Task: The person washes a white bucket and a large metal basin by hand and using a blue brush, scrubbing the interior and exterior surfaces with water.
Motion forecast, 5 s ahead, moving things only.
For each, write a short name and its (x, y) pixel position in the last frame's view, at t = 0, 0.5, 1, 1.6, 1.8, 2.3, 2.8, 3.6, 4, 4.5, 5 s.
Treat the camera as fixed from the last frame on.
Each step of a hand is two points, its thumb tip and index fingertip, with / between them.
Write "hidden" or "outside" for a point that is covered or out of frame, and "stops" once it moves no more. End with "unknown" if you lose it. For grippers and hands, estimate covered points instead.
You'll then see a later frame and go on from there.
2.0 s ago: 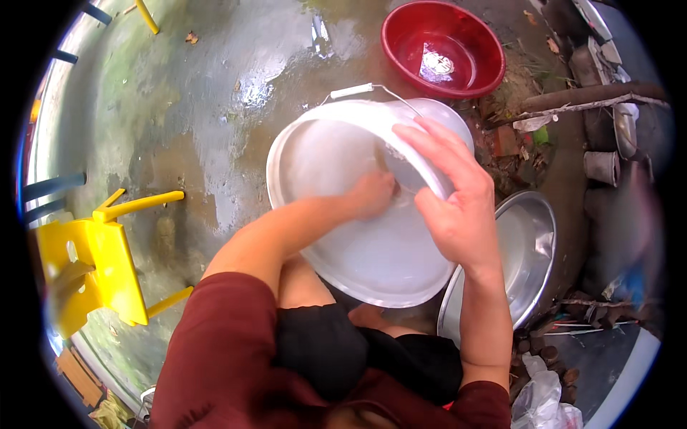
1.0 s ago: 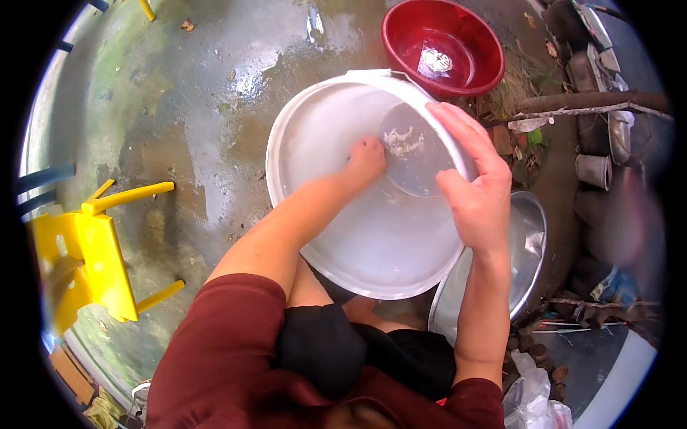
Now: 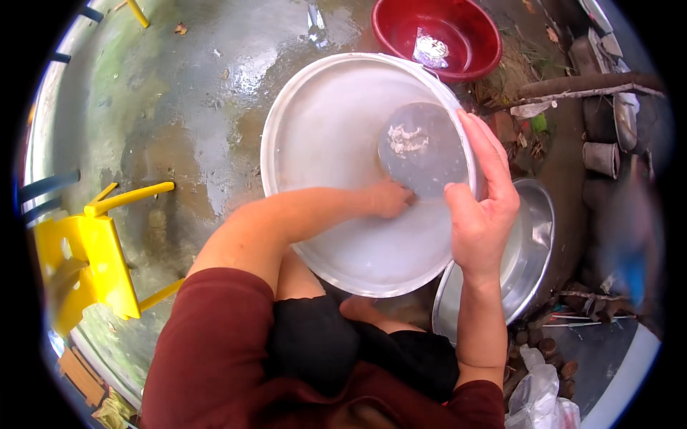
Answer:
blue scrub brush: (407, 197) (396, 192) (376, 156) (400, 207) (361, 156) (364, 174) (368, 206) (361, 120) (394, 99) (389, 124) (396, 209)
left hand: (395, 198)/(400, 191) (392, 195)/(393, 188) (390, 178)/(389, 173) (388, 201)/(393, 196) (361, 184)/(369, 178) (355, 190)/(366, 174) (359, 214)/(367, 200) (370, 139)/(376, 131) (391, 117)/(395, 107) (376, 148)/(384, 138) (394, 205)/(397, 196)
right hand: (466, 188)/(468, 123) (465, 188)/(468, 122) (465, 185)/(466, 120) (453, 177)/(455, 114) (449, 174)/(450, 112) (450, 174)/(452, 114) (449, 172)/(448, 109) (448, 172)/(442, 108) (451, 165)/(443, 102) (445, 165)/(426, 101) (453, 150)/(447, 97)

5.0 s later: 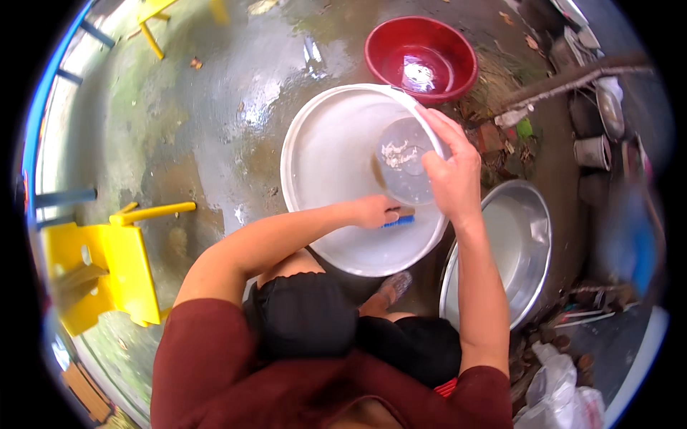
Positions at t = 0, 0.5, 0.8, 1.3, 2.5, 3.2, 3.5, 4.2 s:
white plastic bucket: (368, 177) (413, 174) (467, 183) (524, 256) (500, 245) (500, 245) (503, 251) (504, 272)
blue scrub brush: (397, 217) (302, 139) (429, 180) (468, 222) (349, 271) stops
left hand: (395, 214)/(398, 207) (292, 123)/(309, 123) (398, 139)/(413, 143) (467, 212)/(455, 201) (389, 240)/(393, 231) (454, 254)/(445, 246) (442, 250)/(431, 243) (429, 256)/(423, 257)
right hand: (433, 153)/(424, 113) (505, 214)/(518, 180) (542, 277)/(559, 251) (548, 307)/(570, 298) (456, 302)/(456, 307) (447, 286)/(445, 280) (471, 278)/(477, 285) (491, 265)/(503, 275)

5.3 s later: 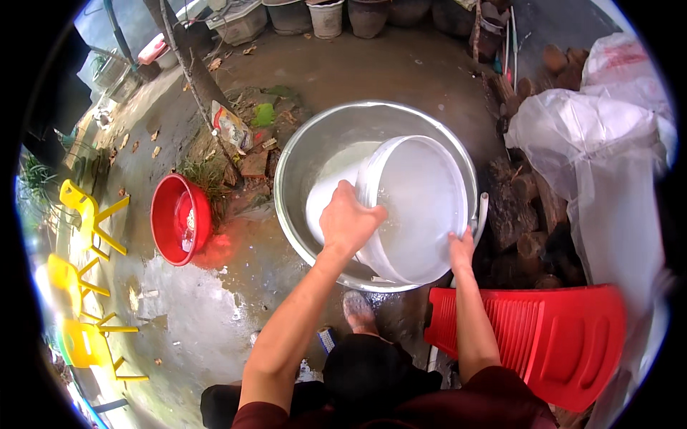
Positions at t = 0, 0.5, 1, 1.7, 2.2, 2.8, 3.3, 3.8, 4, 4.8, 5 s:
white plastic bucket: (392, 207) (355, 190) (308, 177) (264, 155) (208, 203) (236, 249) (231, 260) (219, 267) (212, 283) (219, 276) (237, 279)
left hand: (376, 209)/(352, 197) (444, 237)/(417, 216) (407, 252)/(408, 252) (378, 298)/(368, 301) (224, 327)/(190, 323) (204, 335)/(201, 318) (210, 336)/(203, 317) (189, 332)/(175, 324) (212, 336)/(186, 324) (174, 329)/(162, 320) (197, 331)/(192, 330)
right hand: (452, 231)/(461, 221) (413, 236)/(408, 236) (393, 235)/(387, 236) (344, 190)/(335, 191) (292, 170)/(292, 169) (249, 210)/(245, 190) (234, 233)/(229, 207) (219, 249)/(202, 221) (200, 278)/(180, 252) (220, 276)/(195, 253) (248, 286)/(223, 267)

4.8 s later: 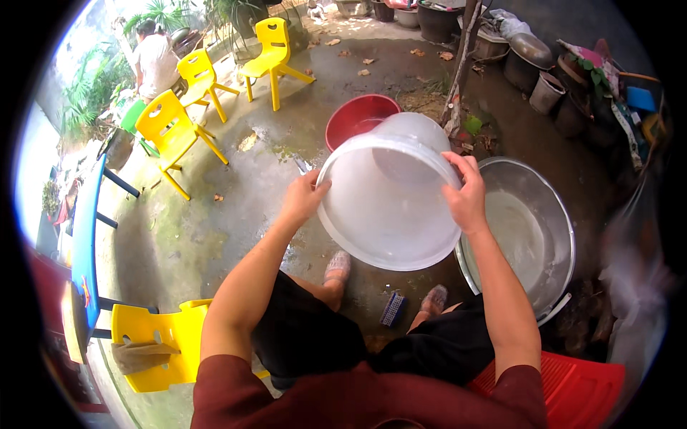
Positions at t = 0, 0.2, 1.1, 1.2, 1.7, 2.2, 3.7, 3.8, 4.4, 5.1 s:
white plastic bucket: (391, 189) (397, 203) (371, 225) (372, 222) (371, 221) (359, 220) (350, 224) (349, 223) (380, 212) (378, 206)
left hand: (327, 184)/(318, 169) (335, 204)/(328, 200) (345, 188)/(349, 189) (336, 192)/(341, 193) (324, 193)/(329, 198) (310, 193)/(316, 199) (297, 184)/(293, 191) (298, 183)/(294, 190) (353, 184)/(322, 155) (349, 167)/(319, 144)
right hand: (446, 184)/(446, 157) (446, 208)/(446, 182) (349, 230)/(367, 207) (346, 231)/(357, 205) (400, 221)/(417, 204) (422, 224)/(433, 215) (417, 209)/(416, 218) (418, 208)/(417, 217) (475, 220)/(476, 224) (492, 262)/(487, 266)

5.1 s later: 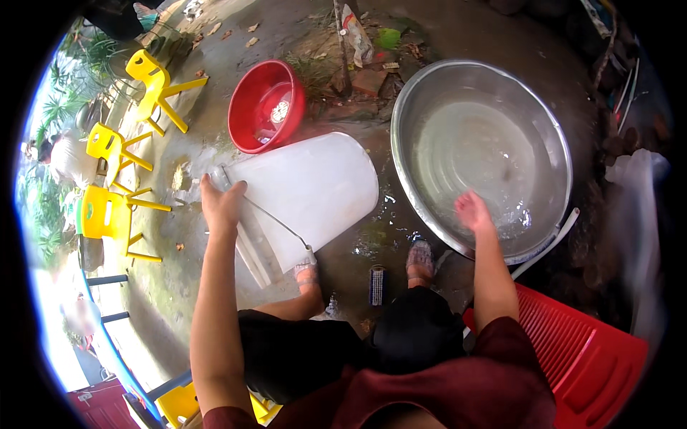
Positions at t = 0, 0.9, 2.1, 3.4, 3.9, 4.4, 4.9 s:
white plastic bucket: (297, 202) (295, 205) (296, 202) (295, 204) (293, 205) (287, 210) (285, 209)
left hand: (240, 184)/(205, 174) (240, 186)/(211, 174) (242, 187)/(212, 174) (233, 194)/(204, 182) (228, 198)/(204, 193) (232, 194)/(206, 191) (240, 179)/(222, 188)
right hand: (469, 190)/(465, 196) (402, 186)/(396, 190) (344, 199)/(350, 167) (450, 188)/(447, 191) (381, 183)/(383, 164) (336, 190)/(330, 201) (282, 196)/(277, 192)

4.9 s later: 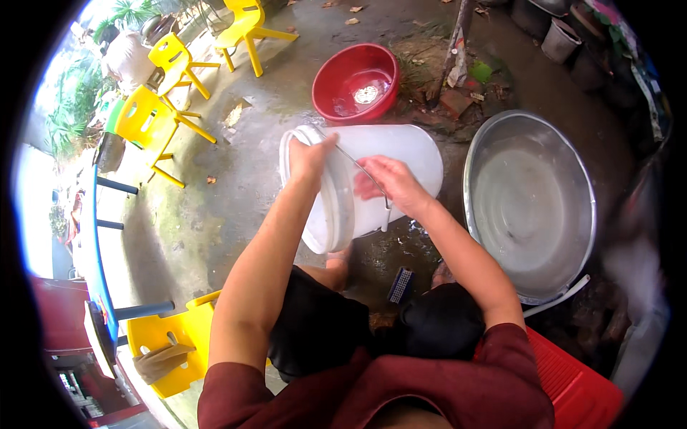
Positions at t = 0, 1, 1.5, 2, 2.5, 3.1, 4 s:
white plastic bucket: (360, 180) (376, 172) (371, 179) (388, 165) (361, 82) (330, 38) (429, 126)
left hand: (331, 135)/(303, 136) (381, 152)/(365, 119) (432, 214)/(426, 179) (318, 170)/(308, 154) (337, 140)/(347, 152) (371, 108)/(394, 113) (344, 111)/(335, 102)
right hand: (373, 166)/(366, 161) (422, 152)/(415, 159) (417, 145)/(431, 137) (464, 136)/(465, 118) (422, 141)/(394, 69) (377, 177)/(258, 136) (511, 124)/(512, 111)

